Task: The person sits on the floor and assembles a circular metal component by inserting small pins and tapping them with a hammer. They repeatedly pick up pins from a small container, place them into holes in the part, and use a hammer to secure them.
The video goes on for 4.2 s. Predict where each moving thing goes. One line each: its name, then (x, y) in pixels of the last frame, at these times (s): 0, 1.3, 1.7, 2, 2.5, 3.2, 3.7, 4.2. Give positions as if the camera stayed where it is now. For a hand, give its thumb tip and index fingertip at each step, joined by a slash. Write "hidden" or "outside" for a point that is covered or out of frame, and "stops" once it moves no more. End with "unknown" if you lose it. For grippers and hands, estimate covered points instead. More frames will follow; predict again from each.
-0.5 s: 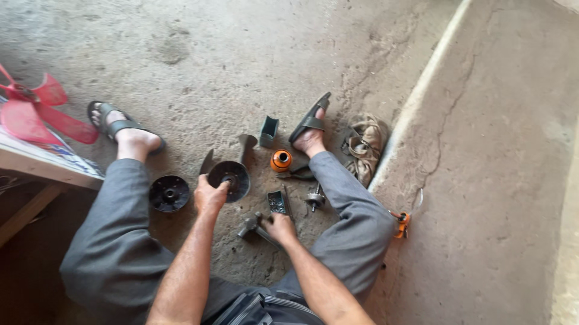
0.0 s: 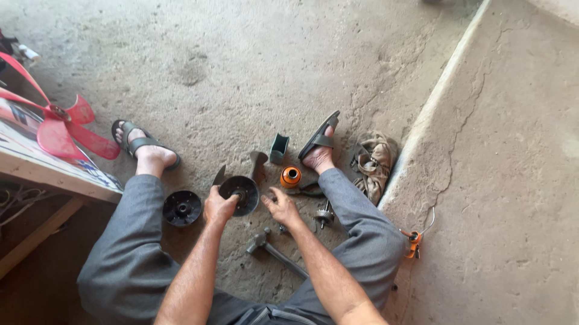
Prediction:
round grey metal motor cover: (239, 195) (235, 194) (234, 199) (225, 202) (230, 208) (221, 217) (222, 224) (224, 224)
small metal pin: hidden hidden hidden hidden hidden (273, 202) (220, 211) hidden
left hand: (238, 196)/(221, 186) (229, 202)/(220, 194) (229, 196)/(220, 190) (221, 192)/(216, 189) (226, 194)/(226, 189) (225, 193)/(236, 200) (235, 199)/(240, 204) (237, 200)/(241, 207)
right hand: (262, 197)/(272, 187) (247, 211)/(251, 202) (241, 225)/(246, 208) (278, 214)/(281, 210) (283, 213)/(285, 212) (271, 200)/(274, 198) (222, 214)/(223, 205) (231, 216)/(227, 207)

